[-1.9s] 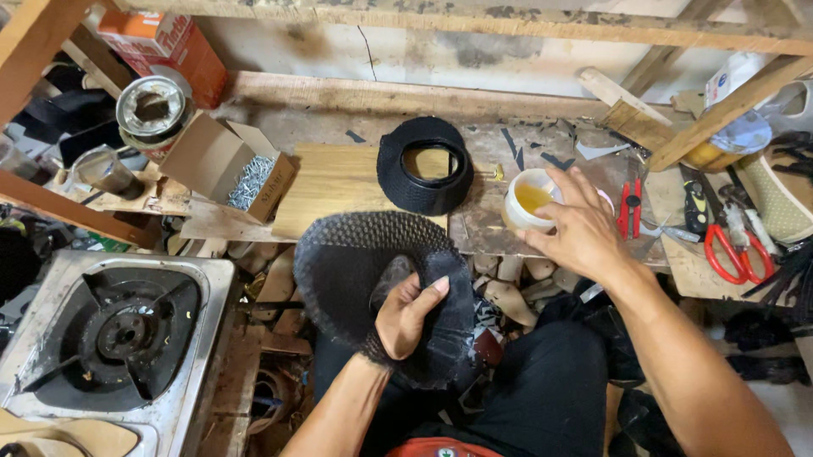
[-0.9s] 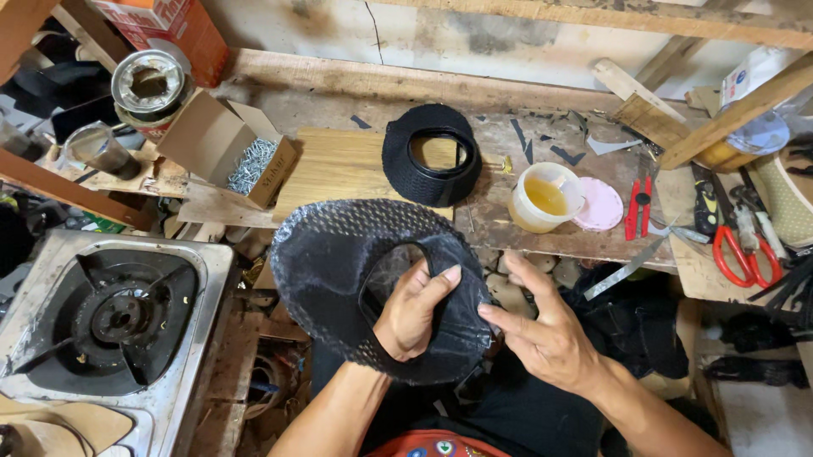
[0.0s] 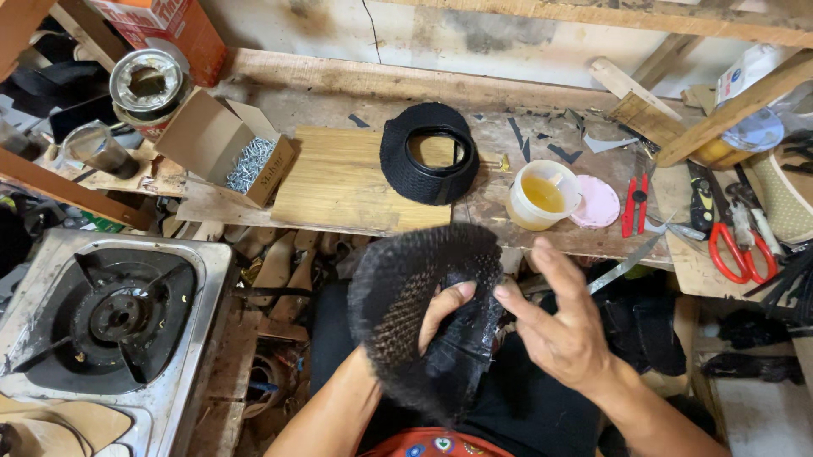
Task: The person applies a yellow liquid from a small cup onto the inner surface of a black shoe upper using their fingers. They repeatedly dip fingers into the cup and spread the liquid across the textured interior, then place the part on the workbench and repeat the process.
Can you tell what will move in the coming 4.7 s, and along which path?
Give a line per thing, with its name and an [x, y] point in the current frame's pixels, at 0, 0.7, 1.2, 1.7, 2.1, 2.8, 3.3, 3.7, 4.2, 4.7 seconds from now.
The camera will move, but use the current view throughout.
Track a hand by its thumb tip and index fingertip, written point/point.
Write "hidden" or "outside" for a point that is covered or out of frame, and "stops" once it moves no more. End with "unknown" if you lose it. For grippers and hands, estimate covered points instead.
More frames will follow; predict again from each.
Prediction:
black mesh shoe upper: [422, 317] [372, 300] [412, 259] [630, 363] outside hidden hidden hidden hidden hidden
crumpled clear plastic bag: hidden [386, 276] [412, 272] [473, 301] [475, 318] [411, 281] stops
left hand: [467, 290]/[480, 273] [446, 272]/[459, 263] [482, 289]/[493, 285] [458, 288]/[462, 271] [469, 285]/[476, 281] [483, 270]/[499, 262] [527, 396]/[531, 313] [537, 372]/[553, 302] [545, 375]/[567, 310] [548, 354]/[563, 274]
right hand: [518, 303]/[498, 289] [500, 335]/[503, 298] [493, 332]/[544, 279] outside outside [610, 394]/[632, 371] [542, 292]/[527, 251] [577, 275]/[558, 229] [578, 247]/[553, 208] [641, 216]/[588, 184]

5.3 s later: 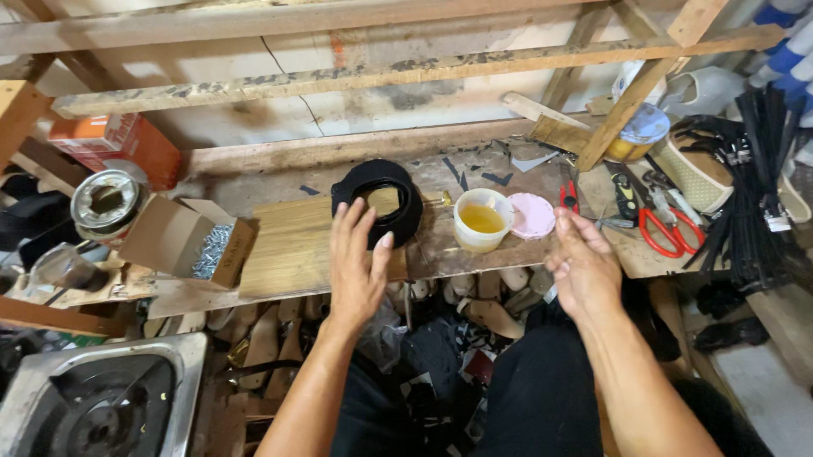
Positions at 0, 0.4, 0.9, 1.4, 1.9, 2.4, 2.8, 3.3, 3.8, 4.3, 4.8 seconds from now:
stack of black shoe uppers: [377, 202] [377, 202] [377, 202] [377, 202] [377, 202] [362, 204] [362, 211] [355, 208] stops
round pink plastic lid: [530, 216] [530, 216] [530, 216] [530, 216] [530, 216] [530, 216] [530, 216] [528, 209] [545, 189] [440, 280] [419, 282]
left hand: [387, 238]/[371, 209] [387, 202]/[365, 164] [307, 201]/[330, 164] [277, 242]/[324, 188] [397, 224]/[374, 192] [362, 229]/[363, 216] [347, 227]/[349, 219] [379, 247]/[372, 226] [405, 269]/[403, 243] [396, 253]/[432, 237] [382, 264]/[412, 243]
right hand: [561, 222]/[556, 211] [540, 200]/[553, 173] [471, 264]/[474, 234] [510, 278]/[471, 256] [499, 279]/[497, 250] [528, 259]/[532, 236] [518, 252]/[522, 229] [516, 226]/[519, 194] [583, 195]/[599, 172] [474, 282]/[481, 245] [458, 335]/[416, 321]

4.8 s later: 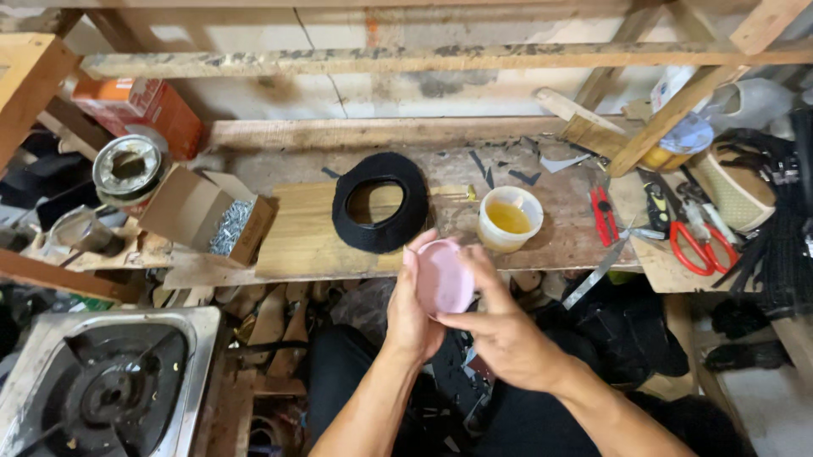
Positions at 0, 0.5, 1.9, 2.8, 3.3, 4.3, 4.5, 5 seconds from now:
round pink plastic lid: [443, 278] [447, 281] [591, 221] [566, 230] stops
left hand: [406, 257]/[437, 237] [412, 260]/[447, 238] [397, 261]/[431, 236] [454, 328]/[465, 252] [474, 301]/[475, 231] [459, 241]/[483, 270] [449, 224]/[488, 244] [438, 248]/[475, 261]
right hand: [478, 335]/[436, 317] [450, 329]/[451, 318] [564, 238]/[627, 201] [498, 347]/[474, 274] [510, 251]/[471, 200] [472, 319]/[464, 242] [471, 289]/[462, 230] [495, 303]/[459, 247]

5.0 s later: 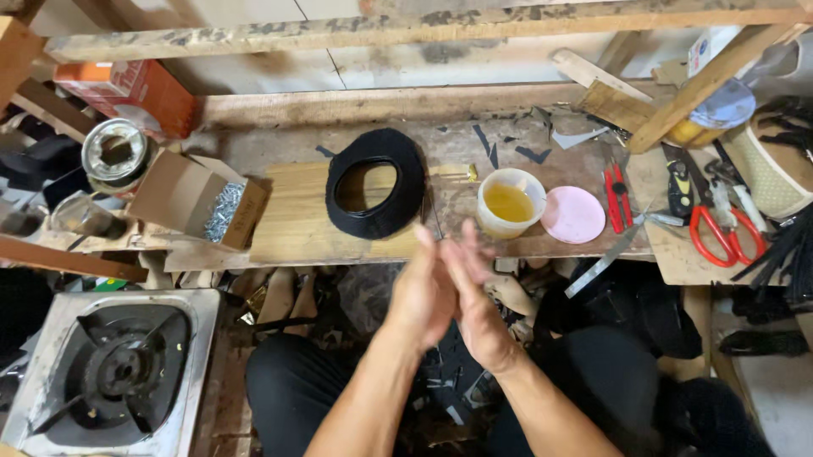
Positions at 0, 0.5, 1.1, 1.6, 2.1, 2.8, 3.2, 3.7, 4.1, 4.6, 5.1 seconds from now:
left hand: [429, 239]/[468, 253] [439, 265]/[458, 261] [444, 267]/[479, 262] [450, 262]/[465, 264] [411, 224]/[414, 251] [525, 312]/[507, 220] [455, 217]/[448, 164] [266, 200]/[307, 163] [290, 202]/[285, 180] [269, 178]/[201, 143] [259, 196]/[222, 171]
right hand: [480, 305]/[451, 238] [499, 318]/[449, 245] [518, 326]/[457, 256] [448, 324]/[444, 261] [438, 323]/[443, 251] [558, 222]/[505, 171] [497, 269]/[460, 166] [448, 398]/[408, 317] [482, 352]/[468, 328] [465, 368]/[451, 355] [475, 377]/[462, 364]

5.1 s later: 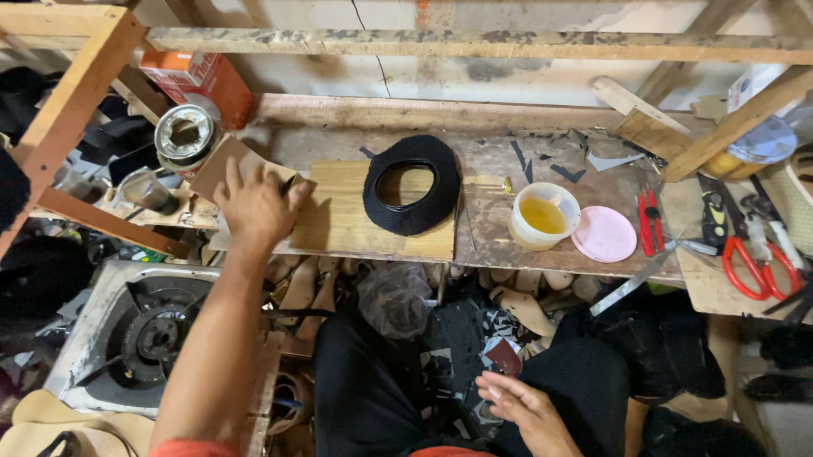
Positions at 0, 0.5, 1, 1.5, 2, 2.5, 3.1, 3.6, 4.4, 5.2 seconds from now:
small cardboard box of nails: [257, 187] [260, 191] [260, 198] [272, 201] [272, 200] [268, 203] [65, 345] [65, 349] hidden [58, 375]
left hand: [307, 186]/[276, 160] [235, 162]/[199, 140] [289, 198]/[273, 169] [278, 198]/[289, 157] [305, 221]/[289, 167] [302, 208]/[291, 169] [109, 316]/[78, 311] [117, 303]/[57, 316] [414, 208]/[406, 200] [381, 209]/[387, 202]
right hand: [493, 384]/[479, 371] [492, 381]/[477, 369] [482, 382]/[470, 369] [482, 383]/[469, 370] [483, 381]/[470, 371] [482, 383]/[468, 371] [483, 385]/[472, 375] [473, 390]/[464, 377] [529, 306]/[508, 305] [480, 329]/[486, 328]

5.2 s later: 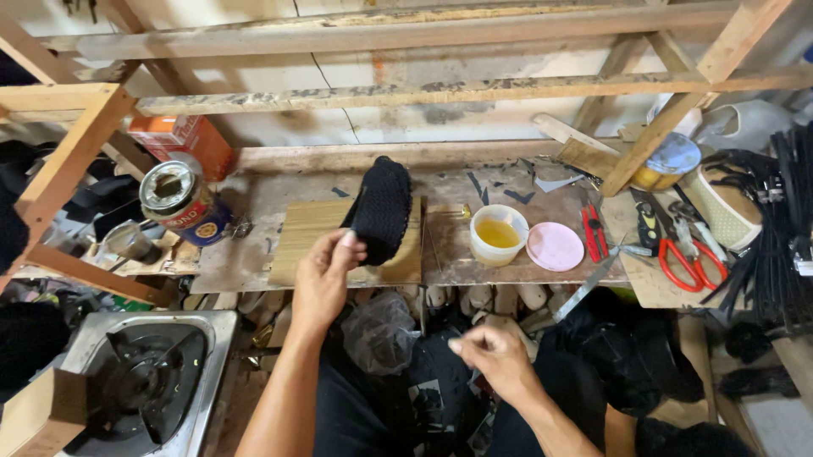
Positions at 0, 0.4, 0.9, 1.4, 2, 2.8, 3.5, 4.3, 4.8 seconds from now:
black mesh shoe upper: [380, 211] [405, 219] [311, 213] [258, 330] [383, 362] [360, 379] [383, 387] [384, 372] [383, 378]
stack of black shoe uppers: [380, 211] [405, 218] [393, 205] [360, 225] stops
left hand: [349, 238]/[355, 232] [381, 252]/[385, 254] [226, 297]/[239, 294] [215, 339]/[202, 329] [436, 286]/[447, 290] [411, 301]/[426, 299] [432, 316]/[454, 316] [393, 305]/[404, 301] [399, 307]/[408, 301]
right hand: [454, 346]/[460, 346] [418, 251]/[418, 226] [396, 194]/[391, 177] [429, 283]/[433, 255] [478, 255]/[496, 235] [492, 242]/[506, 248] [482, 330]/[462, 320] [490, 257]/[490, 236] [491, 248]/[508, 249]

